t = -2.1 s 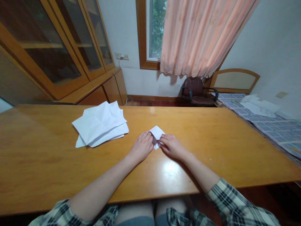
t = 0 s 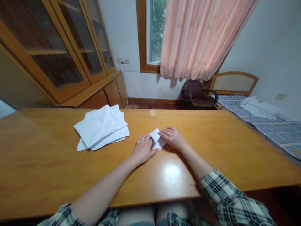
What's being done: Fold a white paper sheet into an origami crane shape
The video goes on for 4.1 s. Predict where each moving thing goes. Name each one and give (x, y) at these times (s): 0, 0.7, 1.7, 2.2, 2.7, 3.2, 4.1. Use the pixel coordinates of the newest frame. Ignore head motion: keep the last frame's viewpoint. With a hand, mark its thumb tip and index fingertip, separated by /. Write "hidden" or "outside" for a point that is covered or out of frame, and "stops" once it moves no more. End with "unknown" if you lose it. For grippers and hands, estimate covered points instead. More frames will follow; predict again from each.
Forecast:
left hand: (158, 149)/(155, 139) (157, 149)/(155, 140) (158, 149)/(154, 139) (158, 149)/(154, 139) (158, 149)/(155, 140) (158, 149)/(155, 140) (152, 141)/(151, 139)
right hand: (162, 138)/(158, 135) (160, 140)/(155, 138) (159, 140)/(155, 138) (158, 141)/(153, 139) (157, 141)/(153, 141) (166, 134)/(164, 126) (165, 136)/(161, 136)

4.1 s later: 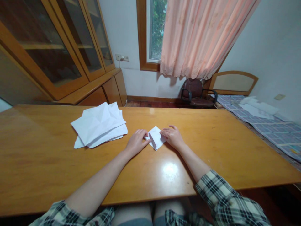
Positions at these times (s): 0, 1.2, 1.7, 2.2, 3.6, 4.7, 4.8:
left hand: (150, 140)/(149, 138) (152, 141)/(157, 137) (157, 144)/(154, 132) (158, 145)/(153, 131) (150, 141)/(154, 140) (151, 135)/(148, 136) (150, 136)/(149, 135)
right hand: (163, 135)/(159, 134) (163, 142)/(156, 139) (157, 138)/(155, 130) (156, 139)/(154, 130) (163, 140)/(159, 139) (160, 133)/(163, 136) (160, 133)/(163, 135)

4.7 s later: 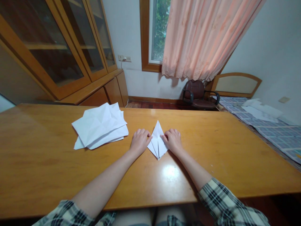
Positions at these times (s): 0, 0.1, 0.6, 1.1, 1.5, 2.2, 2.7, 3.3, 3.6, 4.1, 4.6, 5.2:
left hand: (152, 137)/(149, 138) (151, 137)/(150, 137) (152, 137)/(153, 134) (151, 140)/(156, 135) (154, 140)/(156, 135) (158, 152)/(157, 134) (157, 150)/(157, 134) (149, 137)/(154, 132) (153, 141)/(157, 134) (154, 144)/(157, 134) (155, 144)/(160, 139) (155, 145)/(160, 139)
right hand: (162, 135)/(164, 138) (161, 136)/(165, 137) (162, 136)/(165, 134) (162, 138)/(161, 134) (161, 142)/(161, 134) (160, 144)/(161, 134) (164, 138)/(162, 133) (165, 136)/(164, 132) (163, 138)/(163, 134) stops

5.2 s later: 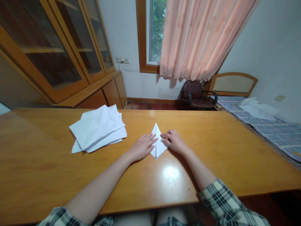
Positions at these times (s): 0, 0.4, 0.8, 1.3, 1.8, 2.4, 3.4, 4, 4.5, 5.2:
folded white origami paper: (158, 143) (157, 143) (157, 143) (158, 143) (160, 148) (157, 148) (158, 144) (158, 152) (155, 141) (157, 143)
left hand: (154, 146)/(159, 140) (155, 146)/(159, 139) (156, 147)/(159, 139) (158, 158)/(159, 139) (156, 158)/(161, 150) (152, 139)/(156, 139) (155, 142)/(155, 137) (153, 141)/(155, 144) (153, 143)/(148, 129) (154, 152)/(158, 144)
right hand: (163, 140)/(161, 136) (161, 142)/(161, 136) (161, 142)/(161, 136) (166, 138)/(161, 137) (170, 141)/(161, 142) (173, 156)/(165, 133) (162, 137)/(160, 139) (160, 147)/(161, 147) (158, 151)/(156, 143) (162, 155)/(157, 144)

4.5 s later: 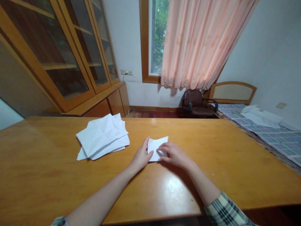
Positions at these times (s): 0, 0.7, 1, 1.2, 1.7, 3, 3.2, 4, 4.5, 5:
left hand: (155, 151)/(149, 137) (155, 160)/(159, 152) (155, 169)/(158, 155) (153, 164)/(156, 154) (152, 160)/(155, 153) (150, 150)/(144, 152) (148, 150)/(146, 150) (154, 150)/(156, 150) (153, 151)/(155, 150) (146, 151)/(151, 146)
right hand: (160, 159)/(158, 151) (163, 163)/(159, 152) (165, 165)/(159, 152) (165, 164)/(160, 151) (164, 153)/(161, 153) (164, 148)/(168, 150) (165, 148)/(169, 150) (165, 147)/(165, 144) (160, 149)/(164, 146) (170, 149)/(170, 146)

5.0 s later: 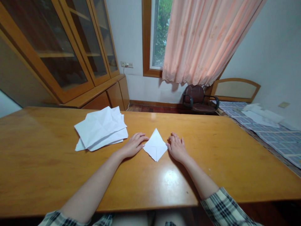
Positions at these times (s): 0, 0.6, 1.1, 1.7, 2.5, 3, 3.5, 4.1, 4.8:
left hand: (144, 145)/(149, 140) (148, 146)/(147, 137) (150, 144)/(146, 143) (147, 144)/(151, 142) (145, 143)/(152, 136) (147, 142)/(153, 135) (149, 142)/(151, 138) (152, 142)/(154, 140) (151, 143)/(148, 145)
right hand: (168, 144)/(168, 141) (166, 139)/(164, 137) (162, 145)/(163, 143) (165, 142)/(164, 142) (164, 142)/(161, 139) (166, 141)/(161, 136) (161, 143)/(157, 137) (159, 142)/(156, 142) (162, 142)/(157, 137)

